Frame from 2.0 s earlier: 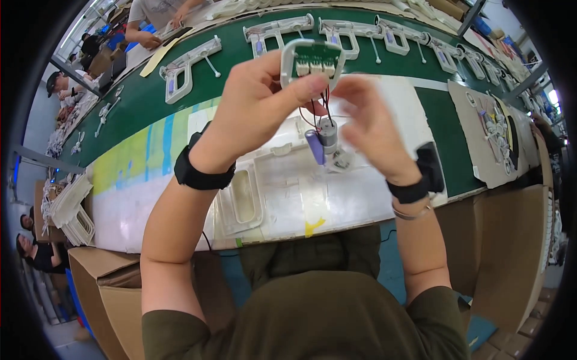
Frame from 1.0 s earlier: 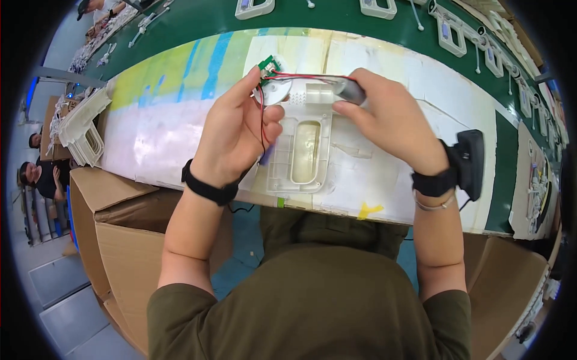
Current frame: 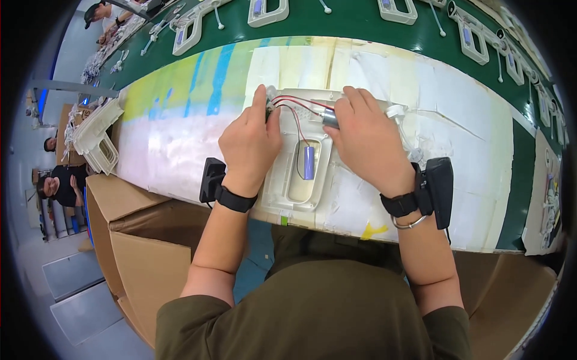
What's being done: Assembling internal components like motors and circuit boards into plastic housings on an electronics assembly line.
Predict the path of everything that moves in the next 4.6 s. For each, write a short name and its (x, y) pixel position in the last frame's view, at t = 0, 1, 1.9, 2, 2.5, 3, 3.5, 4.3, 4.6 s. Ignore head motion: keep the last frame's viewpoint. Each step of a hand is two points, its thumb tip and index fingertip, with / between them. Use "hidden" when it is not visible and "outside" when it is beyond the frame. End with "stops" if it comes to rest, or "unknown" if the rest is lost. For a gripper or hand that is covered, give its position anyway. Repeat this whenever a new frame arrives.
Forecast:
wired circuit board, motor and battery assembly: (328, 117) (334, 114) (291, 103) (291, 104) (292, 105) (342, 111) (400, 128) (400, 117) (331, 119)
left hand: (276, 113)/(264, 87) (304, 173)/(299, 160) (287, 167)/(286, 146) (289, 167)/(288, 146) (291, 163)/(297, 133) (282, 156)/(285, 133) (382, 128)/(404, 116) (390, 126)/(384, 123) (312, 125)/(311, 83)
right hand: (333, 132)/(344, 116) (338, 131)/(342, 109) (311, 123)/(307, 122) (311, 123)/(307, 122) (313, 129)/(311, 128) (395, 184)/(408, 148) (419, 165)/(427, 134) (400, 131)/(417, 105) (409, 118)/(422, 118)

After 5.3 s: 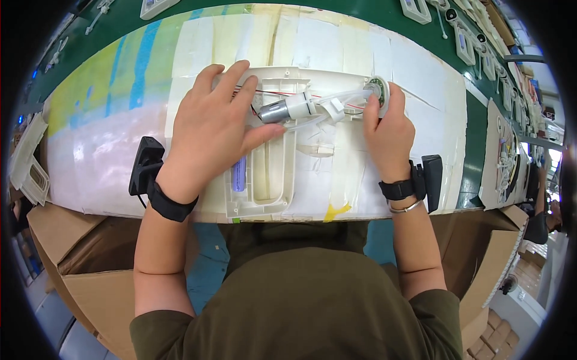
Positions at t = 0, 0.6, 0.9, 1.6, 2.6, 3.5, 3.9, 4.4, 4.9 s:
white plastic gun-shaped housing: (275, 130) (277, 121) (270, 131) (280, 144) (280, 153) (269, 136) (269, 136) (272, 134) (249, 86)
wired circuit board, motor and battery assembly: (284, 109) (282, 111) (283, 106) (353, 93) (343, 103) (279, 103) (292, 103) (294, 100) (259, 58)
left hand: (269, 127)/(250, 81) (264, 129)/(250, 85) (266, 118)/(250, 93) (328, 97)/(316, 90) (312, 105)/(313, 102) (256, 119)/(247, 110) (273, 111)/(291, 62) (276, 114)/(286, 73) (247, 159)/(210, 108)
right hand: (368, 98)/(383, 84) (364, 99)/(379, 98) (352, 101)/(377, 95) (375, 98)/(369, 83) (348, 130)/(342, 115) (302, 110)/(299, 89) (312, 130)/(317, 118) (309, 131)/(317, 125) (294, 100)/(294, 84)

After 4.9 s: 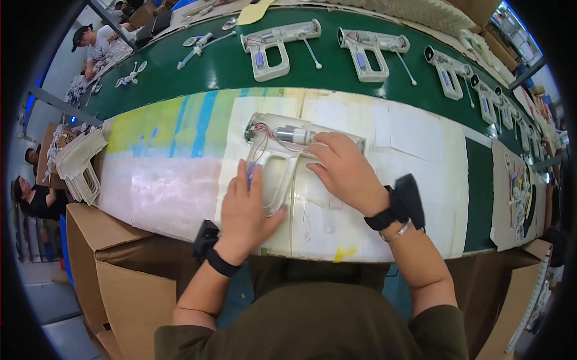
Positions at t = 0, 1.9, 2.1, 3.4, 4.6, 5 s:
white plastic gun-shaped housing: (284, 155) (331, 46) stops
wired circuit board, motor and battery assembly: (291, 135) (326, 41) stops
white plastic gun-shaped housing: (81, 162) (81, 162) (81, 162) (113, 133) (236, 161) (236, 161)
wired circuit board, motor and battery assembly: (200, 45) (305, 34) (319, 133) (323, 186) (367, 177) (308, 167)
left hand: (280, 210)/(256, 168) (307, 69)/(307, 56) (281, 113)/(286, 89) (105, 129)/(103, 125) (379, 98)/(365, 95) (285, 67)/(299, 76)
right hand: (317, 166)/(316, 154) (343, 119)/(362, 77) (375, 132)/(345, 126) (404, 190)/(399, 195) (344, 200)/(346, 154) (332, 199)/(334, 177)

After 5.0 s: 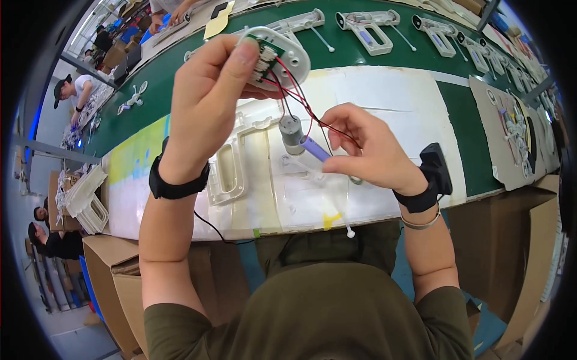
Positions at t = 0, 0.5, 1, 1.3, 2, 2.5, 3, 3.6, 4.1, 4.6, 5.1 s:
wired circuit board, motor and battery assembly: (293, 130) (278, 149) (267, 150) (272, 145) (274, 161) (234, 128) (252, 134) (273, 140) stops
left hand: (247, 47)/(263, 54) (226, 47)/(256, 63) (222, 61)/(242, 69) (220, 63)/(242, 71) (192, 101)/(204, 101) (185, 128)/(186, 124) (221, 148)/(213, 123) (231, 151)/(225, 129) (230, 153)/(222, 134) (235, 159)/(229, 141) (262, 161)/(256, 150)
right hand: (326, 159)/(323, 139) (327, 92)/(318, 97) (287, 185)/(289, 164) (348, 191)/(320, 179) (274, 185)/(270, 152) (242, 139)/(248, 120) (263, 141)/(265, 128) (281, 147)/(284, 134) (277, 151)/(282, 139) (277, 149)/(282, 136) (278, 147)/(280, 134)

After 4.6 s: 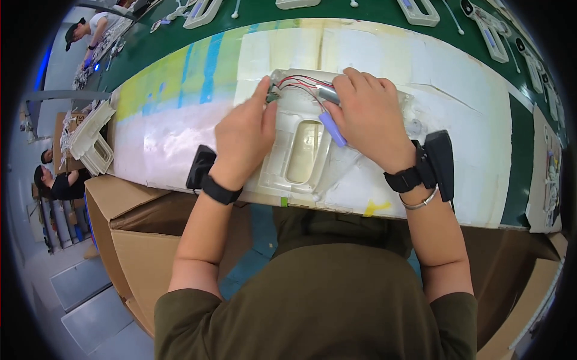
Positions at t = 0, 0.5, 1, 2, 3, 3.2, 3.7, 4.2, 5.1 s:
white plastic gun-shaped housing: (305, 119) (305, 119) (305, 119) (305, 119) (305, 119) (305, 119) (305, 119) (327, 129) (329, 146)
wired circuit board, motor and battery assembly: (325, 93) (326, 93) (281, 99) (287, 89) (396, 153) (409, 131) (373, 119) (341, 106) (365, 113)
left hand: (273, 106)/(269, 83) (310, 118)/(304, 101) (279, 139)/(273, 123) (287, 144)/(294, 119) (387, 138)/(391, 123) (376, 137)/(384, 130) (360, 131)/(363, 70) (325, 135)/(321, 83) (340, 137)/(352, 88)
right hand: (330, 106)/(339, 91) (331, 103)/(338, 89) (301, 101)/(301, 103) (310, 105)/(308, 101) (392, 168)/(406, 149) (408, 145)/(425, 120) (413, 116)/(426, 103) (407, 105)/(423, 114) (405, 134)/(398, 112)

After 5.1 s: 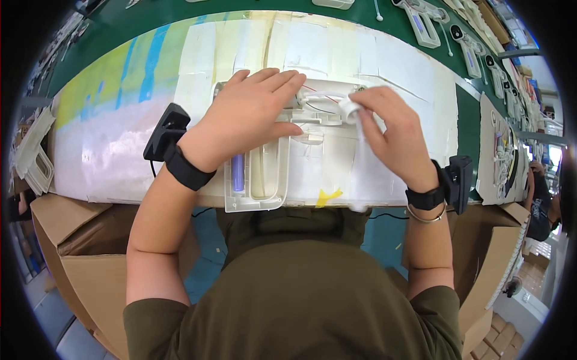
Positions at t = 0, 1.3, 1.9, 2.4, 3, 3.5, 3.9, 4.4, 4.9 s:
white plastic gun-shaped housing: (275, 139) (270, 136) (270, 136) (277, 136) (216, 83) (102, 27) (102, 20) stops
wired circuit board, motor and battery assembly: (316, 103) (287, 86) (279, 110) (302, 103) (222, 57) (103, 23) (102, 14) stops
white plastic gun-shaped housing: (33, 151) (33, 151) (33, 151) (33, 151) (33, 151) (33, 151) (33, 151) (27, 163) (232, 97)
left hand: (288, 129)/(302, 79) (250, 103)/(256, 93) (249, 100)/(244, 67) (285, 122)/(287, 88) (227, 147)/(190, 96) (102, 49)/(88, 47) (56, 82)/(47, 78) (47, 129)/(46, 131) (234, 35)/(240, 25)
right hand: (356, 123)/(351, 101) (308, 97)/(304, 74) (314, 123)/(322, 103) (311, 128)/(321, 124) (287, 98)/(292, 79) (290, 108)/(292, 87) (297, 95)/(298, 80) (284, 98)/(284, 80) (321, 102)/(325, 74)

